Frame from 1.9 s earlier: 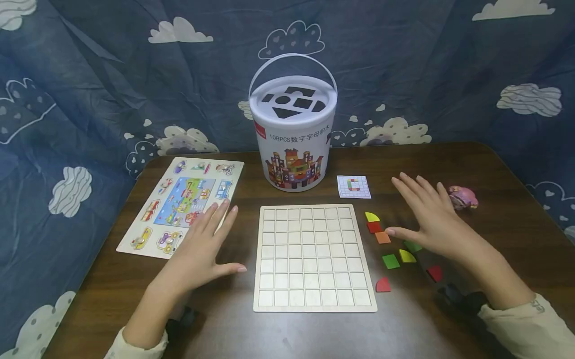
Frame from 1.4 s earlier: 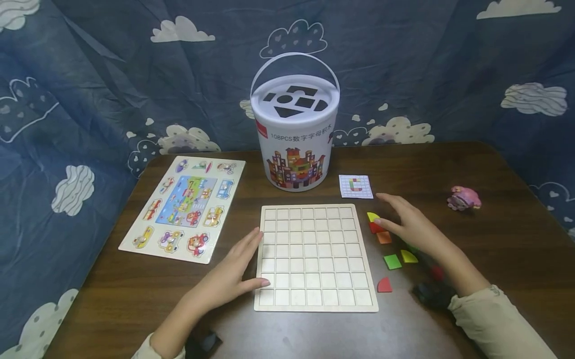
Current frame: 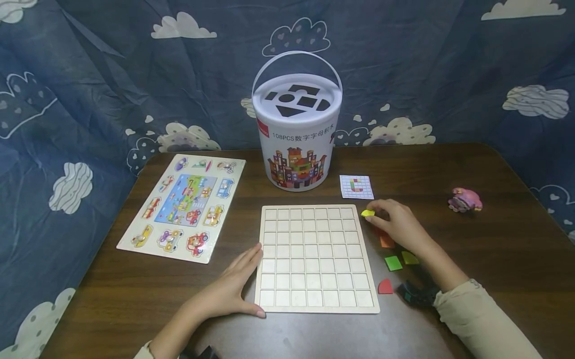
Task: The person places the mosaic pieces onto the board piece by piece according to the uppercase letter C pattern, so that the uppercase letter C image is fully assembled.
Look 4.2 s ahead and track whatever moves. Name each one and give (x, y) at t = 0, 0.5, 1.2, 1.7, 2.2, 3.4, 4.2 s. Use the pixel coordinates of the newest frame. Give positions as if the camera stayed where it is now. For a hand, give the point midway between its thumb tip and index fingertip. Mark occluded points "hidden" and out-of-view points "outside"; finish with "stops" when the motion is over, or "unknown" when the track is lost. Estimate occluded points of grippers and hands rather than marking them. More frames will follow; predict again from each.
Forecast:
yellow quarter-circle tile: (367, 212) (321, 206) (297, 225) stops
red square tile: (379, 229) (379, 229) (379, 229) (379, 229) hidden (373, 232) (329, 209)
right hand: (374, 215) (329, 207) (304, 225) (305, 226) (339, 216) (378, 233) (338, 211)

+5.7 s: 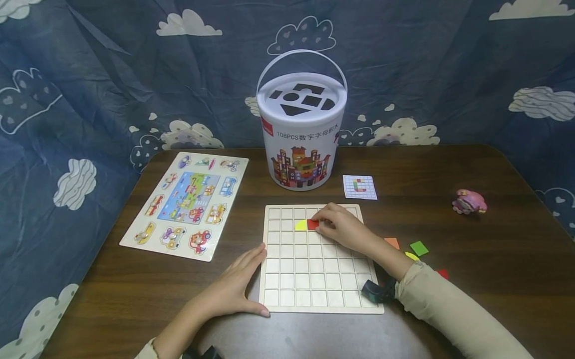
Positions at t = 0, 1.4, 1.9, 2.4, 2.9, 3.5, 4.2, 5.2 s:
yellow quarter-circle tile: (412, 256) (412, 256) (409, 256) (368, 221) (329, 210) (324, 223) stops
right hand: (322, 223) (406, 251) (409, 254) (372, 222) (334, 211) (329, 223) (351, 219) (400, 263)

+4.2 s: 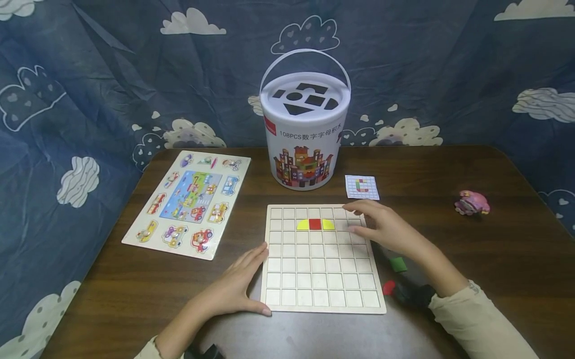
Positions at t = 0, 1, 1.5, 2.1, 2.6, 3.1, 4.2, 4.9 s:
green square tile: (398, 264) (397, 264) (386, 248) (328, 215) (306, 234) stops
right hand: (354, 219) (402, 264) (391, 248) (335, 216) (313, 233) (311, 235) (352, 229) (414, 245)

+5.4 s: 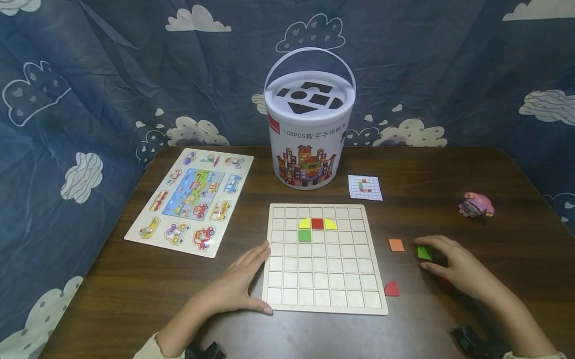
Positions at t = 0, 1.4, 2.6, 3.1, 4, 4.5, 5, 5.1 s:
green square tile: (424, 253) (337, 256) (305, 249) stops
red quarter-circle tile: (392, 289) (392, 289) (392, 289) (392, 289) (392, 289) (392, 281) (362, 271) (351, 267)
right hand: (424, 251) (341, 256) (310, 248) (318, 247) (391, 280) (395, 282) (365, 270) (355, 267)

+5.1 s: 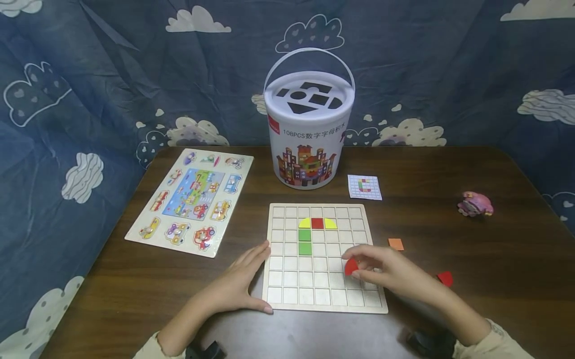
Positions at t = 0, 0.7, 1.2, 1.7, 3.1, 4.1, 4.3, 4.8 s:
red quarter-circle tile: (350, 266) (310, 261) stops
orange square tile: (395, 244) (395, 244) (395, 244) (395, 244) (396, 247) (328, 263) (323, 263) (320, 263)
right hand: (355, 266) (316, 257) (310, 262) (313, 260) (399, 246) (332, 263) (327, 263) (326, 262)

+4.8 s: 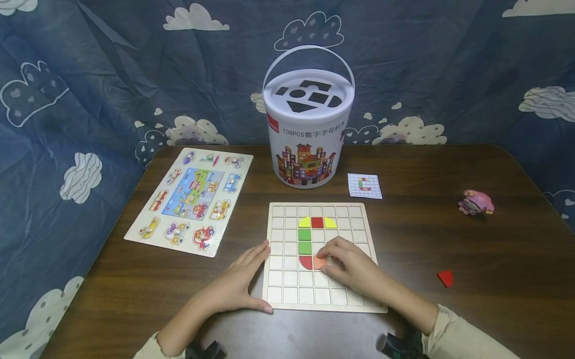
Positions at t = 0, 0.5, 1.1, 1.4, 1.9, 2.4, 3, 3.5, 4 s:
red quarter-circle tile: (446, 278) (446, 278) (446, 278) (446, 278) (436, 282) (429, 282) (422, 277) (393, 263) (346, 259)
right hand: (326, 262) (363, 251) (430, 259) (435, 264) (438, 276) (433, 279) (424, 276) (396, 263) (352, 260)

